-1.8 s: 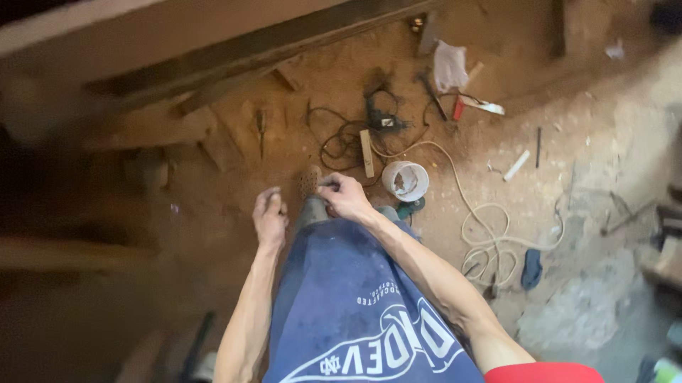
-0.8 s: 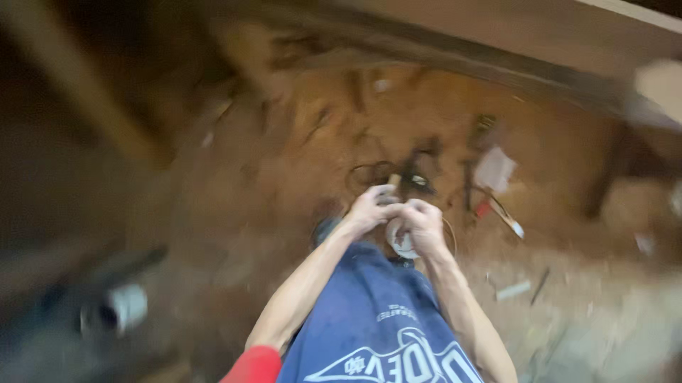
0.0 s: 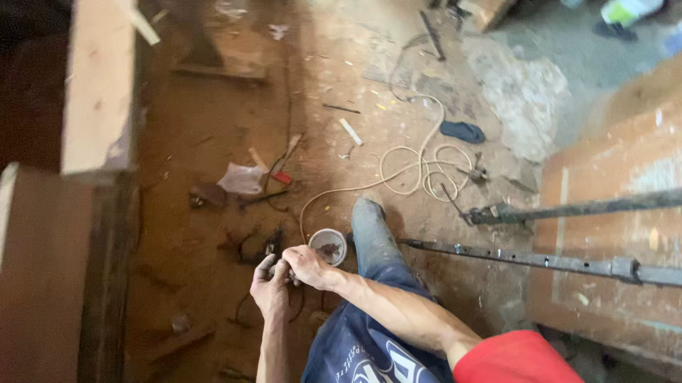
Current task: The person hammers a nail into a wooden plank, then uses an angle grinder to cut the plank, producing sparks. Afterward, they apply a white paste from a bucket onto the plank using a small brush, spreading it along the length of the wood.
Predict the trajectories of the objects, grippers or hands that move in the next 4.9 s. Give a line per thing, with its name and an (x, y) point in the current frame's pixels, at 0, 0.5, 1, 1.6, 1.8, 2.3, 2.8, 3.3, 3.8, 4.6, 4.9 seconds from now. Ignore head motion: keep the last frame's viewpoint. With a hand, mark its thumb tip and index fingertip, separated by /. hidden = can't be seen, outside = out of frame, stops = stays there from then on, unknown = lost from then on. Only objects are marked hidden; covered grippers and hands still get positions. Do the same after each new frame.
long wooden plank with dark paint on its ends: (101, 74) (101, 74) (101, 74) (101, 74) (101, 74) (101, 74) (227, 107) (223, 92) (237, 82) (276, 42) (314, 54)
thin wooden applicator stick with white tip: (144, 27) (144, 27) (144, 27) outside outside outside outside outside stops
left hand: (282, 261)/(275, 256) (326, 162)/(321, 159) (287, 85)/(273, 92) (210, 62)/(212, 64) (204, 35)/(206, 37) outside (220, 19)/(223, 23) (222, 8)/(237, 24) outside/(267, 23) outside outside/(359, 10)
right hand: (285, 253)/(286, 269) (331, 152)/(330, 162) (322, 76)/(323, 82) (192, 47)/(196, 56) (183, 9)/(187, 22) outside outside outside outside outside outside

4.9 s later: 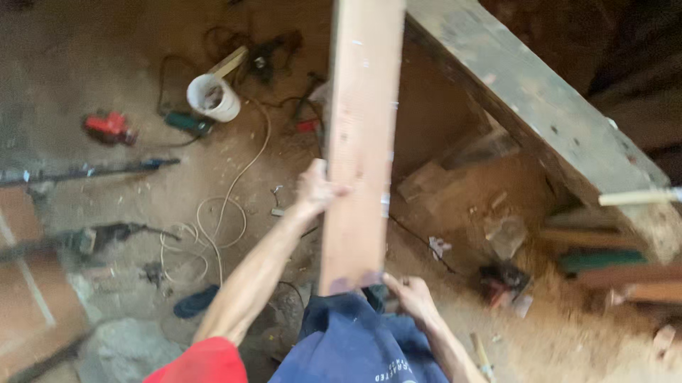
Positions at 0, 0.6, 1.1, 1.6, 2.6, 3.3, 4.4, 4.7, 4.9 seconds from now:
long wooden plank with dark paint on its ends: (365, 101) (353, 86) (399, 79) (366, 159) (340, 117) (327, 152) outside outside outside
left hand: (349, 189)/(329, 171) (284, 179)/(277, 148) (285, 191)/(274, 163) (248, 194)/(248, 172) (166, 205)/(167, 199) (222, 159)/(220, 154) outside outside outside
right hand: (384, 276)/(388, 293) (385, 209)/(388, 211) (351, 110)/(363, 51) (389, 157)/(419, 132) (328, 100)/(367, 103) (353, 147)/(379, 170) outside outside outside

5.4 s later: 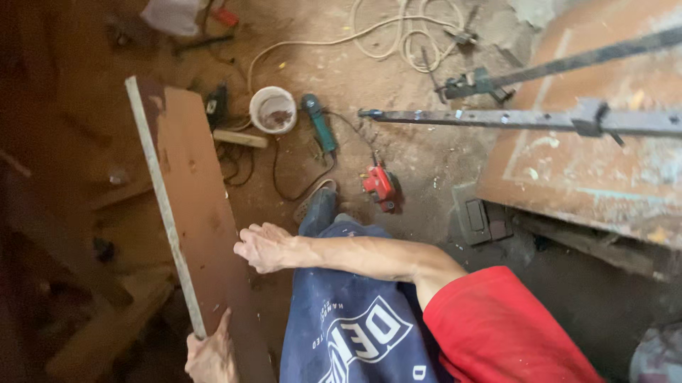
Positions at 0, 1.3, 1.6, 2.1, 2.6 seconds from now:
long wooden plank with dark paint on its ends: (205, 277) (255, 248) (249, 247) (224, 235) (179, 151)
left hand: (223, 310)/(211, 329) (264, 263)/(228, 270) (255, 272)/(219, 277) (230, 254)/(190, 266) (196, 163)/(146, 180)
right hand: (257, 260)/(248, 252) (367, 237)/(370, 228) (370, 231)/(373, 224) (354, 206)/(355, 202) (336, 102)/(335, 101)

